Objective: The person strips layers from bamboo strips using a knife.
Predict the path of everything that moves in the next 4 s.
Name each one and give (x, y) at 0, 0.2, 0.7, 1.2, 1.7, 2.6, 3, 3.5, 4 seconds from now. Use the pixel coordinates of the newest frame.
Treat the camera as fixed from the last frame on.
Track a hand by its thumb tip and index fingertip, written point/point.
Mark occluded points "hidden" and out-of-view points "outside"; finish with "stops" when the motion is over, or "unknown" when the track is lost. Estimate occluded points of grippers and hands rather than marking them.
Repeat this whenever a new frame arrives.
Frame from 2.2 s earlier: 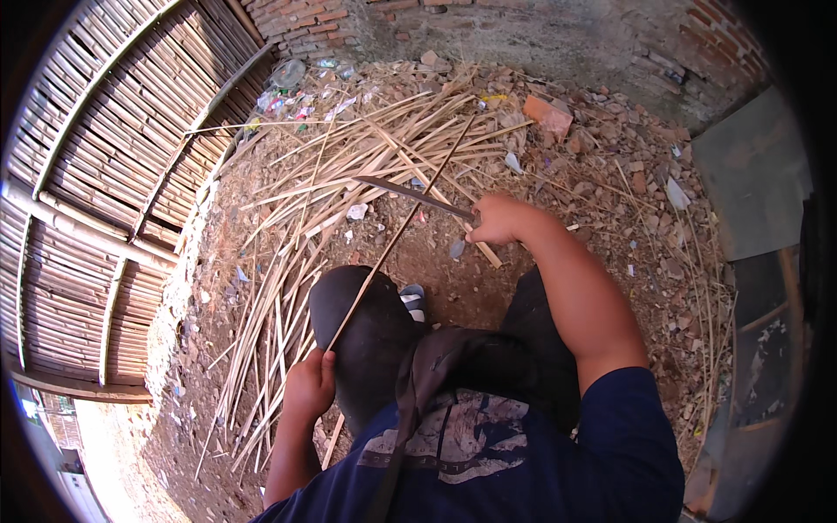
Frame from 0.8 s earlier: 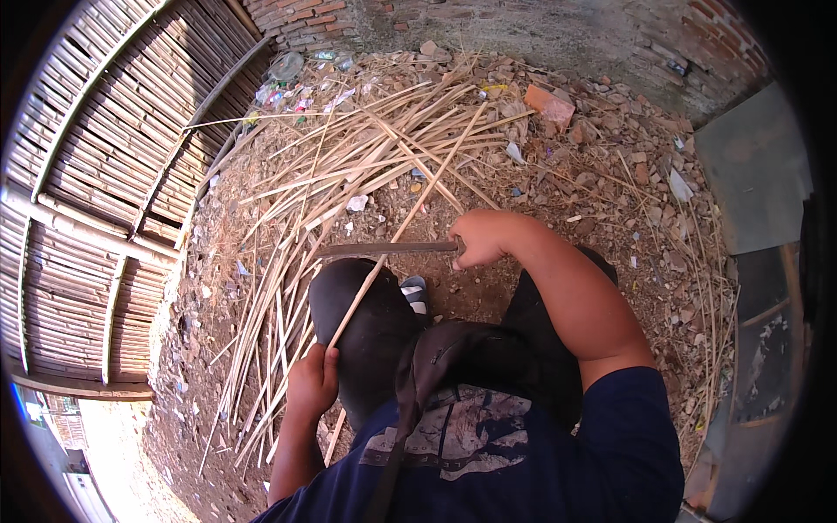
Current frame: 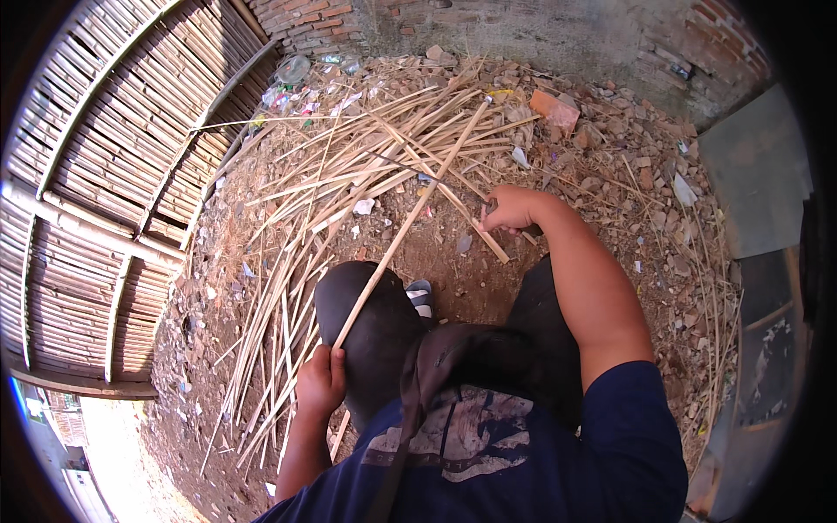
long machete-style knife: (442, 180) (426, 198) (444, 181) (431, 189) (421, 210) (401, 239) (423, 196) (428, 192) (411, 223)
right hand: (482, 237)/(491, 228) (476, 243)/(481, 224) (482, 227)/(491, 213) (477, 240)/(486, 230) (465, 252)/(472, 246) (457, 262)/(459, 242) (466, 242)/(476, 222) (473, 239)/(482, 229) (463, 257)/(462, 238)

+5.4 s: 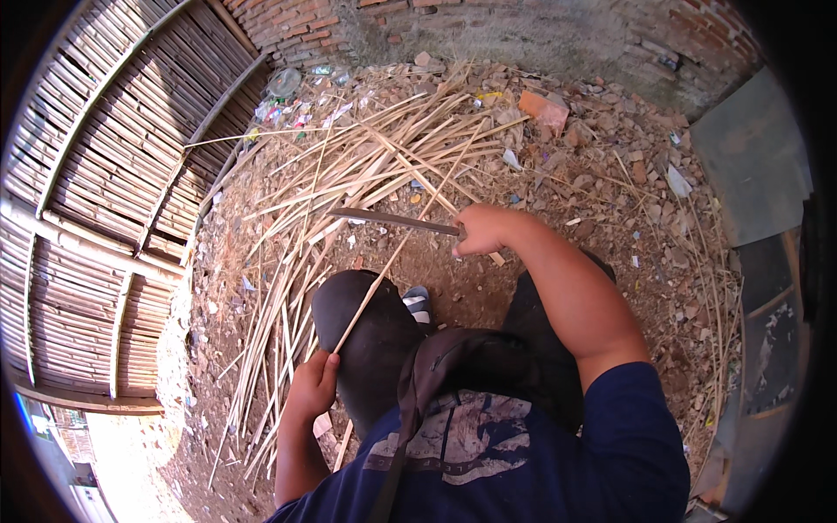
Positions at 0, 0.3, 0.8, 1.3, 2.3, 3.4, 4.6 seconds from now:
right hand: (458, 257)/(459, 233) (457, 260)/(459, 243) (466, 256)/(469, 242) (463, 252)/(464, 228) (463, 255)/(471, 247) (451, 256)/(452, 233) (452, 256)/(455, 233)

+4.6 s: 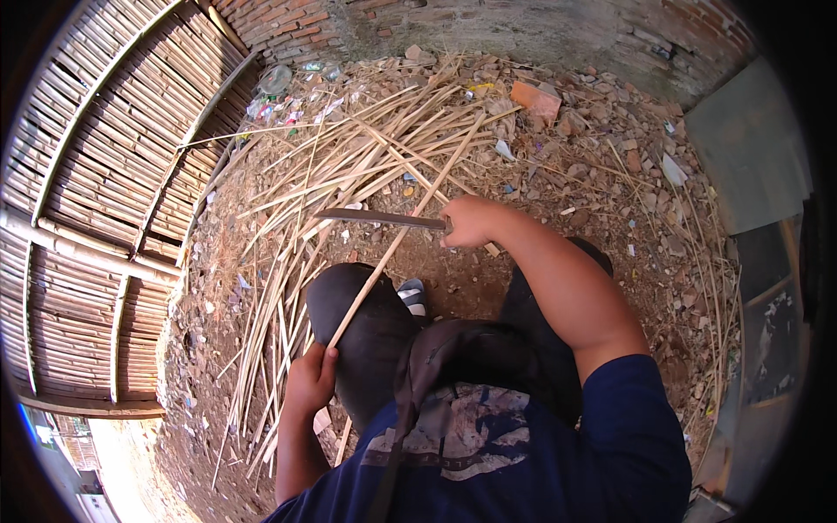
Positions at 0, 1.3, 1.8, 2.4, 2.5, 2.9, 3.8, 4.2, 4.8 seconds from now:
long machete-style knife: (394, 218) (406, 196) (411, 198) (398, 213) (401, 212) (393, 225) (389, 223) (395, 219) (388, 225)
right hand: (447, 246)/(450, 223) (455, 231)/(460, 210) (458, 232)/(460, 211) (451, 240)/(453, 224) (453, 237)/(454, 221) (449, 242)/(449, 223) stops

